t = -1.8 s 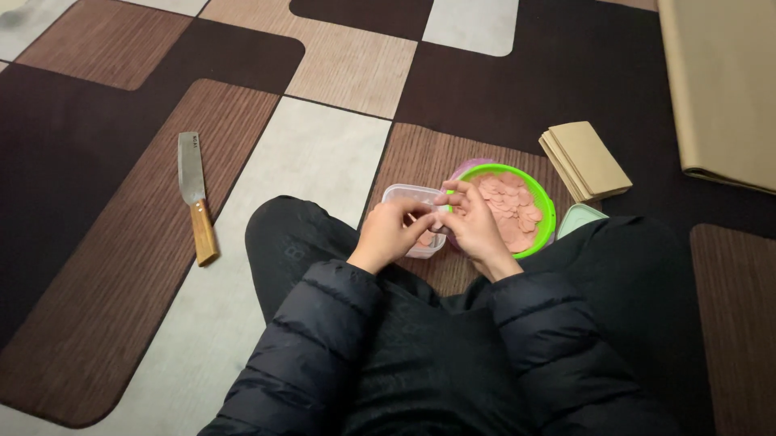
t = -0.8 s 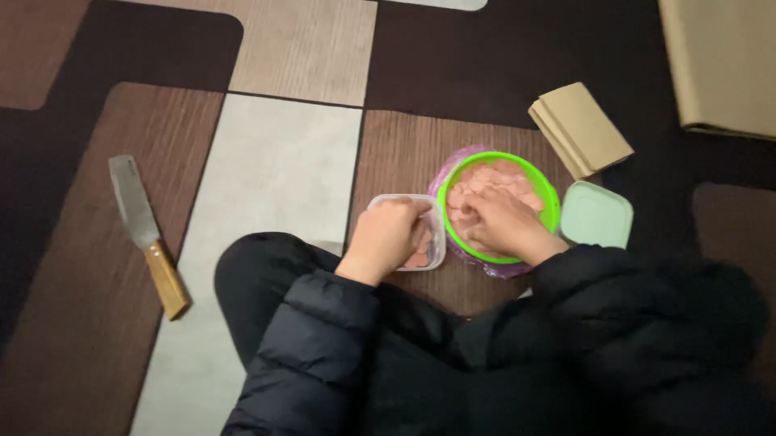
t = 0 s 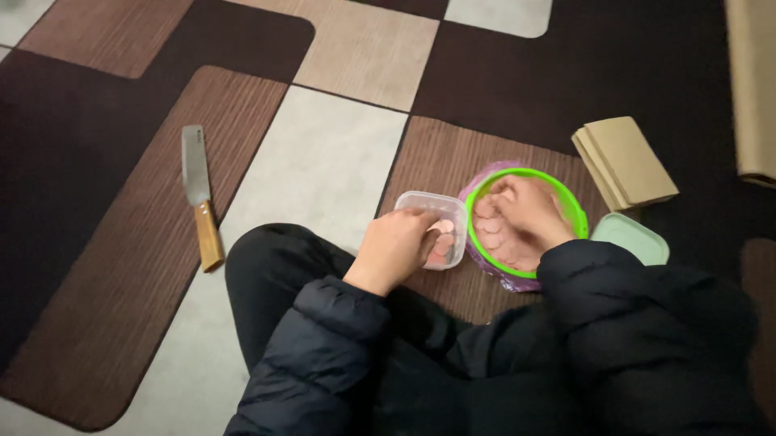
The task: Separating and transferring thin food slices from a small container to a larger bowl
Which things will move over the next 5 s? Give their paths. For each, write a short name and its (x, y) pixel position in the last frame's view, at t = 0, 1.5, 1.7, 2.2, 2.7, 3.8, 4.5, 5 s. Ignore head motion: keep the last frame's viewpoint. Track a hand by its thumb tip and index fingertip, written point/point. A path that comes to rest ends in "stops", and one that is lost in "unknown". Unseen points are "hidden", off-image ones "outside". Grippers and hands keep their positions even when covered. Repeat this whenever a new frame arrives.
handful of thin pink slices: (498, 203) (469, 226) (464, 233) stops
left hand: (433, 234)/(437, 223) (410, 204)/(419, 198) (427, 215)/(432, 206) (447, 238)/(445, 223) (456, 243)/(448, 236) (444, 229)/(445, 215) (449, 231)/(452, 227) (452, 240)/(451, 225)
right hand: (495, 199)/(492, 191) (474, 214)/(465, 209) (467, 223)/(464, 223) (464, 212)/(461, 203) (467, 213)/(454, 210) (466, 214)/(461, 209) (462, 218)/(457, 213) (464, 222)/(461, 215)

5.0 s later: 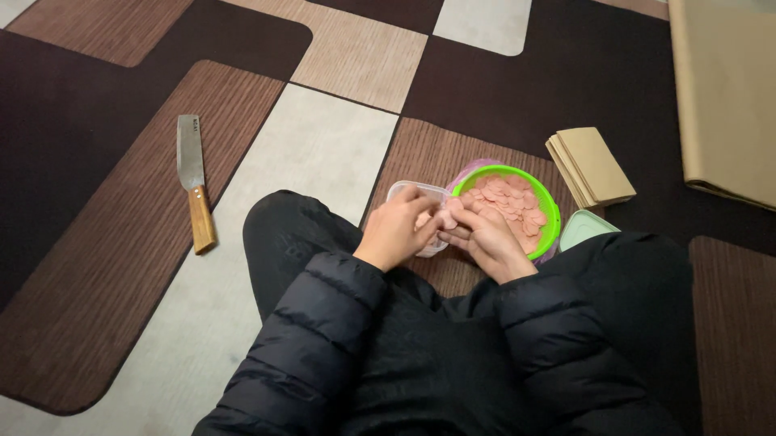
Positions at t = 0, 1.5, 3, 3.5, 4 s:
left hand: (441, 220)/(440, 207) (430, 216)/(430, 207) (402, 184)/(402, 179) (430, 215)/(428, 209) (401, 187)/(406, 178)

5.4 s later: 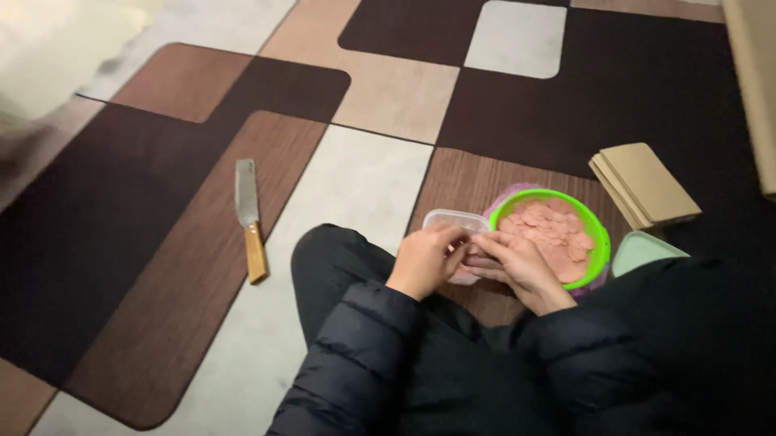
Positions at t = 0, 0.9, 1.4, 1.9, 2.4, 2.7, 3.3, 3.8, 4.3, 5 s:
left hand: (467, 248)/(468, 242) (467, 246)/(467, 240) (457, 230)/(460, 238) (463, 239)/(461, 234) (467, 239)/(468, 229) (468, 236)/(473, 223) (468, 238)/(467, 232) (466, 235)/(466, 230) (439, 218)/(447, 208) (448, 222)/(450, 219)
right hand: (472, 237)/(469, 240) (478, 237)/(474, 232) (476, 235)/(467, 229) (471, 240)/(468, 237) (471, 239)/(467, 236) (472, 237)/(468, 235) (475, 231)/(469, 237) (476, 234)/(472, 233) (538, 199)/(529, 202) (501, 240)/(509, 216)

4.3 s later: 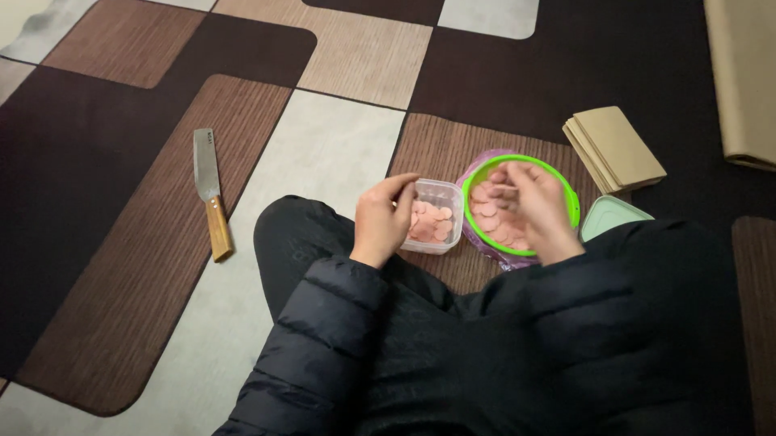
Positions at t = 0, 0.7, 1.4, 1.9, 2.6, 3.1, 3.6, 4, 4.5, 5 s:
handful of thin pink slices: hidden hidden (481, 199) (491, 187) (497, 177) (484, 183) (470, 189) (456, 194) (452, 188) (451, 189)
left hand: (411, 184)/(420, 174) (422, 189)/(424, 186) (424, 188)/(425, 186) (431, 196)/(427, 198) (423, 192)/(420, 195) (454, 192)/(450, 157) (441, 202)/(437, 170) (437, 191)/(438, 178) (447, 198)/(441, 187) (437, 183)/(438, 168)
right hand: (512, 163)/(503, 166) (475, 206)/(484, 183) (474, 213)/(483, 194) (490, 192)/(489, 198) (490, 192)/(490, 168) (458, 202)/(447, 206) (450, 218)/(447, 211) (455, 169)/(453, 177) (452, 173)/(444, 179) (448, 182)/(448, 177)

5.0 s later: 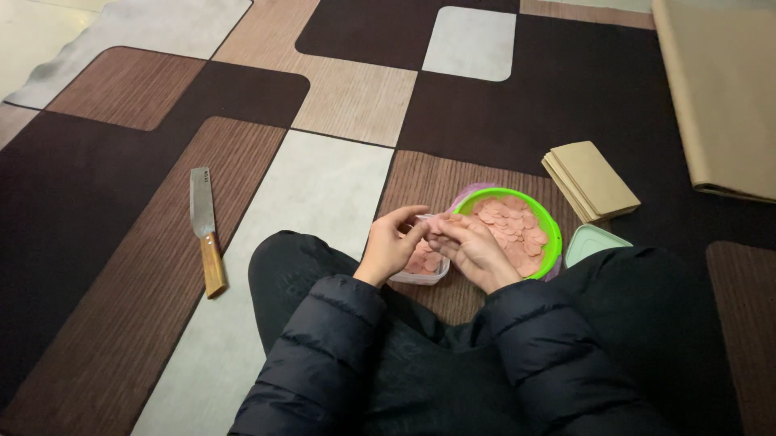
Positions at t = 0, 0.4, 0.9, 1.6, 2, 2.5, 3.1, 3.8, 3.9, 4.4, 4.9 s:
left hand: (426, 223)/(426, 209) (434, 230)/(434, 216) (424, 221)/(423, 216) (424, 218)/(421, 217) (413, 216)/(414, 208) (431, 228)/(432, 221) (418, 217)/(420, 216) (421, 224)/(418, 219) (422, 222)/(419, 221) (430, 236)/(426, 231) (417, 223)/(420, 218)

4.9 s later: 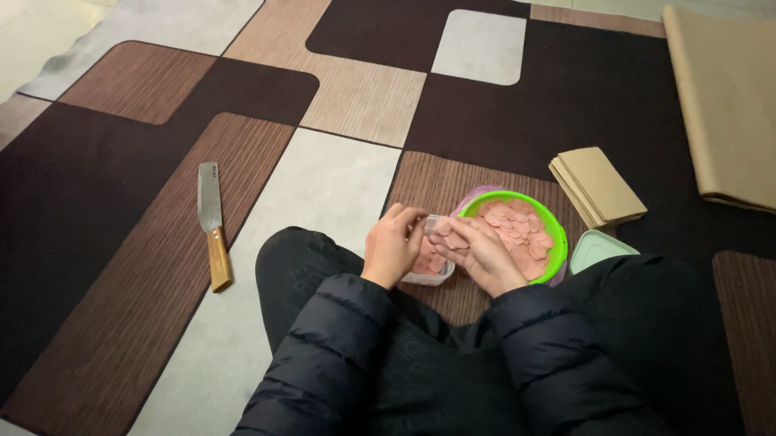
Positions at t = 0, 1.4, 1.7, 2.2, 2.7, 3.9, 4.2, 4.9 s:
handful of thin pink slices: (449, 235) (451, 241) (471, 238) (449, 235) (444, 238) (435, 240) (435, 240) (455, 232)
left hand: (423, 224)/(425, 219) (426, 228)/(426, 223) (426, 223)/(429, 218) (441, 234)/(436, 224) (440, 238)/(434, 233) (428, 230)/(428, 223) (426, 230)/(426, 219) (418, 219)/(421, 217)
right hand: (447, 216)/(446, 220) (450, 223)/(439, 220) (474, 220)/(461, 221) (449, 222)/(444, 214) (448, 226)/(440, 219) (435, 230)/(433, 227) (437, 227)/(433, 228) (460, 218)/(459, 221)

